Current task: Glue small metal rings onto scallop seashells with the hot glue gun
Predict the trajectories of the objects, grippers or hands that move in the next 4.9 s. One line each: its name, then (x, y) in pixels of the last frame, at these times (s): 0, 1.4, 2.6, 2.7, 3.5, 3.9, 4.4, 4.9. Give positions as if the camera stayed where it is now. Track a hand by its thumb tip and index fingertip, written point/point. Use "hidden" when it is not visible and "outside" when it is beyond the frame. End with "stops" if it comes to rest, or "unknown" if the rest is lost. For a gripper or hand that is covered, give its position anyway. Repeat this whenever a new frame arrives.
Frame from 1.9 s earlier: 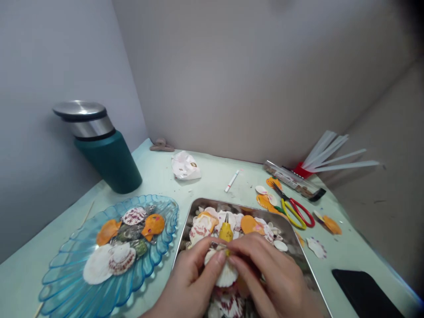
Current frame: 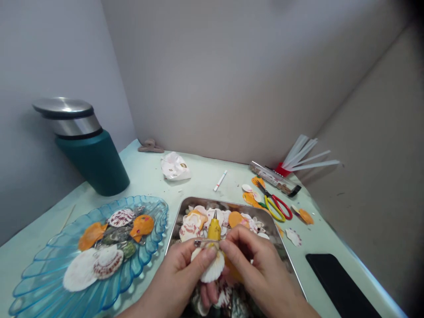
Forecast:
white and purple scallop shell with metal fitting: (211, 266) (211, 267) (211, 260) (215, 251) (215, 249) (213, 253) (212, 262) (212, 264)
left hand: (220, 246)/(220, 270) (216, 244)/(220, 261) (207, 234)/(216, 232) (206, 232)/(214, 231) (209, 238)/(218, 235) (212, 243)/(209, 228) (212, 243)/(204, 232) (214, 245)/(207, 233)
right hand: (224, 242)/(228, 258) (227, 253)/(215, 248) (233, 256)/(216, 259) (232, 255)/(216, 257) (227, 256)/(221, 262) (226, 257)/(226, 271) (222, 256)/(222, 270) (223, 257)/(228, 279)

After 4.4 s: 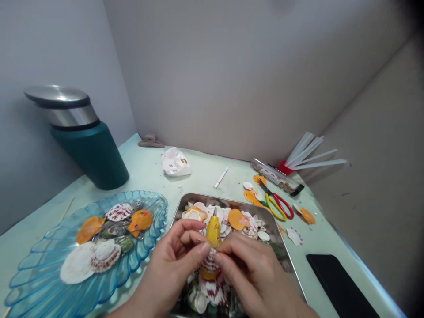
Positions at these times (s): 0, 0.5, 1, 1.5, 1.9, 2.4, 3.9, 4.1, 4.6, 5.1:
white and purple scallop shell with metal fitting: (210, 261) (210, 262) (209, 261) (211, 261) (210, 251) (212, 260) (210, 263) (210, 262) (212, 257) (212, 259)
left hand: (210, 241)/(203, 229) (213, 243)/(206, 231) (211, 243)/(204, 233) (211, 242)/(203, 231) (210, 242)/(202, 227) (214, 249)/(204, 230) (208, 242)/(200, 233) (208, 242)/(199, 232) (210, 244)/(201, 226) (213, 247)/(203, 226)
right hand: (221, 255)/(220, 269) (222, 256)/(226, 278) (217, 258)/(220, 275) (220, 252)/(223, 273) (220, 246)/(219, 262) (223, 250)/(227, 276) (222, 254)/(224, 273) (221, 254)/(220, 270) (225, 246)/(222, 264) (228, 247)/(224, 265)

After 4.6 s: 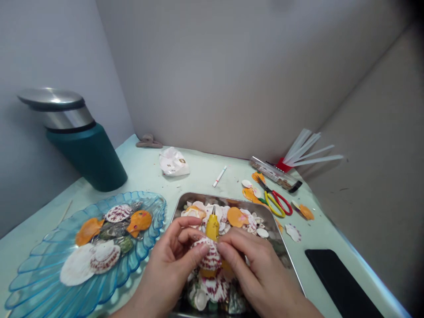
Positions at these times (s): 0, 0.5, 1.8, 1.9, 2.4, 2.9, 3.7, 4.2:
white and purple scallop shell with metal fitting: (210, 254) (211, 257) (204, 260) (205, 262) (208, 262) (208, 262) (209, 254) (207, 260)
left hand: (208, 242)/(199, 225) (211, 244)/(201, 225) (203, 237)/(207, 217) (207, 238)/(207, 218) (216, 244)/(219, 257) (217, 245)/(217, 264) (215, 245)/(220, 247) (213, 243)/(220, 257)
right hand: (223, 243)/(220, 261) (226, 244)/(222, 262) (223, 247)/(214, 241) (223, 247)/(214, 243) (224, 247)/(211, 239) (223, 250)/(212, 240) (227, 251)/(218, 249) (226, 252)/(216, 246)

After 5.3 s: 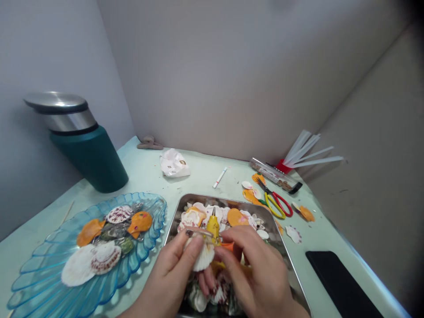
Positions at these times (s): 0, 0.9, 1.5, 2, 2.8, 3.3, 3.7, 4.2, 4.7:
white and purple scallop shell with metal fitting: (203, 253) (185, 228) (204, 250) (199, 251) (189, 235) (184, 228) stops
yellow hot glue gun: (216, 235) (272, 209) (242, 225) (228, 249) (253, 230) (243, 240) (240, 244) (236, 250) (236, 250)
left hand: (207, 238)/(210, 250) (187, 216)/(189, 203) (203, 234)/(209, 222) (196, 225)/(210, 225) (194, 223)/(194, 226) (191, 219)/(194, 226) (193, 220)/(196, 224) (187, 220)/(192, 243) (189, 220)/(193, 242)
right hand: (227, 247)/(222, 244) (270, 239)/(250, 215) (223, 243)/(226, 229) (223, 262)/(223, 235) (231, 246)/(226, 235) (228, 259)/(225, 241) unknown

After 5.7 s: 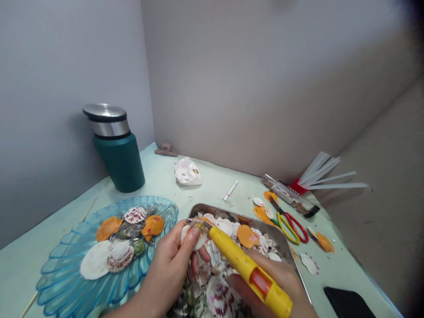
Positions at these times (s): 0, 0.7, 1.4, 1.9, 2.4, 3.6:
white and purple scallop shell with metal fitting: (195, 237) (196, 236) (216, 264) (217, 268) (217, 272) (221, 266)
yellow hot glue gun: (248, 268) (257, 261) (266, 256) (264, 250) (266, 253) (265, 257)
left hand: (202, 229)/(202, 246) (202, 228)/(203, 233) (223, 257)/(222, 273) (223, 257)/(219, 287) (221, 260)/(221, 287) (211, 277)/(220, 231)
right hand: (236, 272)/(235, 282) (236, 263)/(236, 261) (240, 263)/(240, 259) (236, 257)/(236, 251) (235, 258)/(236, 251) (235, 262)/(235, 249)

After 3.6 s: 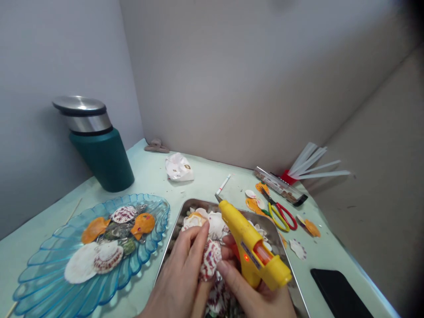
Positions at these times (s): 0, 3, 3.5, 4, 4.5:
white and purple scallop shell with metal fitting: (211, 260) (210, 281) (210, 275) hidden hidden
yellow hot glue gun: (253, 247) hidden (241, 239) (256, 225) (256, 230)
left hand: (202, 271)/(209, 225) (215, 268)/(210, 245) (209, 257)/(210, 244) (212, 289)/(239, 290) (175, 297)/(188, 281)

